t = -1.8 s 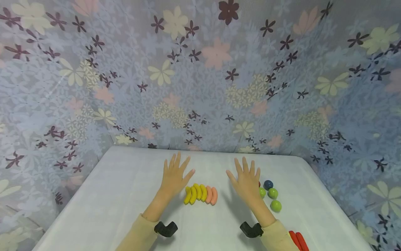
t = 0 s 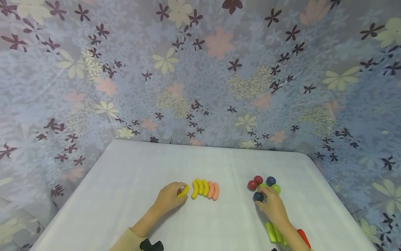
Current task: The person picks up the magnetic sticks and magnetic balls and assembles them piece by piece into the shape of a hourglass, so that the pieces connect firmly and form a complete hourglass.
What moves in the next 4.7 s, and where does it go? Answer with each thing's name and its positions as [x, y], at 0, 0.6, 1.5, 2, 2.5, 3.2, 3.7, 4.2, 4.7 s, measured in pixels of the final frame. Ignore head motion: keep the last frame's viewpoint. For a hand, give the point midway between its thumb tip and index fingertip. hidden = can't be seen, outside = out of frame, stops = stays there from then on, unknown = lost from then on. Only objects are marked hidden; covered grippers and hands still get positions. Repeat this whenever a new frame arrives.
yellow curved magnetic stick: [184, 192] [179, 190] [192, 209] [194, 212] [193, 213] [190, 223] stops
dark blue magnetic ball: [258, 197] [249, 200] [213, 206] [203, 206] [203, 204] [197, 205] [196, 206] stops
pink curved magnetic stick: [216, 191] [216, 191] [216, 191] [216, 191] [216, 191] [216, 191] [216, 188] [220, 189] [221, 198]
left hand: [191, 190] [184, 190] [197, 207] [199, 207] [202, 208] [203, 205] stops
right hand: [262, 195] [251, 199] [216, 205] [207, 206] [207, 203] [206, 200] [220, 185] [227, 190] [226, 197]

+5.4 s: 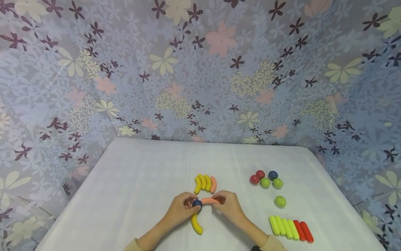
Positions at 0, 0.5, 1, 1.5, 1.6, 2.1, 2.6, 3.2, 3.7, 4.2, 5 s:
yellow curved magnetic stick: [195, 224] [198, 227] [200, 227] [201, 226] [201, 227] [201, 227] [195, 230] [196, 229] [199, 229] [203, 232] [204, 232]
dark blue magnetic ball: [197, 204] [195, 207] [194, 208] [194, 207] [194, 208] [195, 208] [193, 208] [191, 212] [190, 215] [189, 221] [188, 224]
pink curved magnetic stick: [211, 202] [207, 201] [205, 200] [204, 200] [204, 200] [205, 200] [207, 205] [205, 202] [198, 200] [195, 203] [191, 206]
green magnetic ball: [280, 202] [280, 202] [280, 201] [279, 201] [277, 199] [239, 198] [222, 201] [222, 201] [213, 199] [206, 200] [200, 199]
right hand: [217, 200] [221, 194] [271, 187] [279, 195] [276, 194] [241, 194] [223, 198] [223, 198] [215, 196] [209, 197] [218, 181]

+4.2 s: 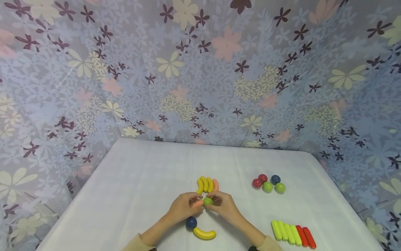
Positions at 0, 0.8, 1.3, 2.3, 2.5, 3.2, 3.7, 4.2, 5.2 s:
dark blue magnetic ball: [191, 223] [190, 226] [191, 226] [191, 228] [189, 230] [189, 231] [190, 238] stops
pink curved magnetic stick: [197, 205] [193, 207] [192, 210] [191, 214] [188, 221] [185, 221] [181, 225] stops
green magnetic ball: [208, 202] [202, 201] [202, 201] [202, 201] [200, 202] [195, 200] [188, 203] stops
pink curved magnetic stick: [216, 185] [216, 187] [223, 189] [216, 202] [214, 203] [208, 200] [201, 202] stops
green magnetic ball: [268, 187] [268, 187] [268, 187] [268, 187] [268, 187] [268, 187] [267, 186] [268, 189] [216, 207]
right hand: [211, 199] [221, 184] [228, 189] [221, 201] [219, 202] [247, 185] [270, 181] [269, 186] [219, 205]

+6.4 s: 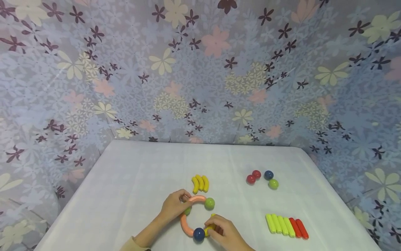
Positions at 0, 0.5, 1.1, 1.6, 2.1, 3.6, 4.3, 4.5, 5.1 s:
yellow curved magnetic stick: [211, 226] [218, 212] [218, 211] [218, 212] [223, 210] [223, 214] stops
dark blue magnetic ball: [199, 234] [211, 228] [211, 226] [212, 226] [218, 223] [213, 224] stops
pink curved magnetic stick: [185, 226] [194, 226] [196, 226] [195, 226] [203, 224] [198, 219] stops
green magnetic ball: [187, 210] [188, 212] [189, 212] [189, 211] [195, 208] [195, 203] stops
pink curved magnetic stick: [197, 199] [197, 199] [198, 198] [198, 199] [203, 197] [206, 195] stops
green magnetic ball: [209, 204] [211, 201] [210, 199] [211, 200] [216, 198] [218, 199] stops
lime straight magnetic stick: [271, 223] [271, 223] [271, 223] [271, 223] [271, 223] [262, 209] [226, 191] [223, 191] [223, 193]
left hand: [198, 199] [200, 200] [201, 199] [201, 199] [206, 203] [203, 200] stops
right hand: [209, 227] [216, 218] [218, 213] [220, 201] [226, 199] [264, 207] [230, 189] [227, 189] [233, 192]

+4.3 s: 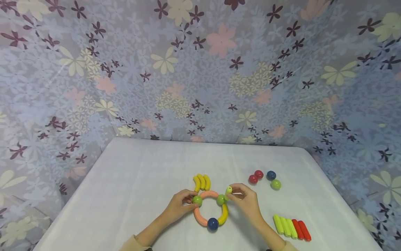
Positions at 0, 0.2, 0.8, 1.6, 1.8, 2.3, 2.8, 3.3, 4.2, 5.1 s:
yellow curved magnetic stick: [224, 214] [224, 214] [224, 214] [224, 214] [224, 214] [224, 214] [227, 215] [228, 208] [229, 208] [216, 197]
dark blue magnetic ball: [213, 224] [213, 224] [213, 224] [213, 224] [213, 224] [213, 224] [217, 227] [221, 227] [226, 227] [227, 205]
pink curved magnetic stick: [199, 218] [199, 218] [199, 218] [199, 218] [199, 218] [199, 218] [203, 222] [205, 224] [210, 228] [226, 220]
green magnetic ball: [197, 201] [197, 201] [197, 201] [197, 201] [197, 201] [197, 201] [199, 205] [199, 207] [201, 214] [211, 225]
pink curved magnetic stick: [209, 194] [209, 194] [209, 194] [209, 194] [209, 194] [209, 194] [209, 196] [209, 197] hidden [201, 216]
green magnetic ball: [221, 199] [221, 199] [221, 199] [221, 199] [221, 199] [221, 199] [222, 200] [223, 200] [221, 200] [204, 200]
lime straight magnetic stick: [228, 192] [225, 191] [225, 193] [225, 193] [225, 193] [225, 193] [225, 192] [225, 193] [223, 193] [205, 191]
lime straight magnetic stick: [278, 224] [278, 224] [278, 224] [278, 221] [278, 221] [268, 215] [239, 210] [226, 220] [229, 220] [231, 196]
left hand: [204, 199] [203, 199] [203, 198] [203, 199] [203, 199] [204, 199] [205, 204] [207, 207] [220, 194] [210, 198]
right hand: [232, 189] [230, 189] [235, 193] [281, 218] [279, 219] [270, 213] [241, 208] [228, 217] [230, 220] [234, 199]

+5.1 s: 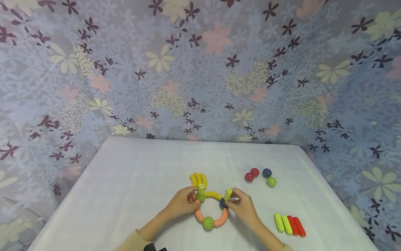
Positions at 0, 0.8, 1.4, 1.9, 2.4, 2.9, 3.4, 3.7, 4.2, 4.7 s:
dark blue magnetic ball: [224, 203] [221, 198] [221, 198] [221, 198] [221, 198] [221, 198] [218, 193] stops
pink curved magnetic stick: [222, 218] [226, 213] [226, 213] [226, 213] [225, 208] [225, 204] [225, 200] stops
green magnetic ball: [208, 223] [216, 223] [216, 223] [216, 223] [216, 223] [216, 223] [224, 218] stops
pink curved magnetic stick: [198, 214] [201, 217] [201, 217] [201, 217] [201, 217] [201, 217] [208, 219] stops
green magnetic ball: [200, 198] [198, 202] [198, 202] [198, 202] [198, 202] [198, 202] [198, 207] stops
lime straight magnetic stick: [201, 190] [199, 194] [199, 194] [198, 194] [198, 194] [198, 194] [200, 200] stops
lime straight magnetic stick: [227, 195] [224, 189] [224, 189] [224, 189] [224, 189] [224, 189] [220, 184] stops
lime straight magnetic stick: [279, 222] [279, 222] [278, 222] [268, 210] [222, 212] [218, 216] [226, 210] stops
right hand: [231, 197] [257, 195] [284, 213] [269, 207] [226, 209] [221, 214] [229, 208] [235, 200] [275, 175] [276, 179]

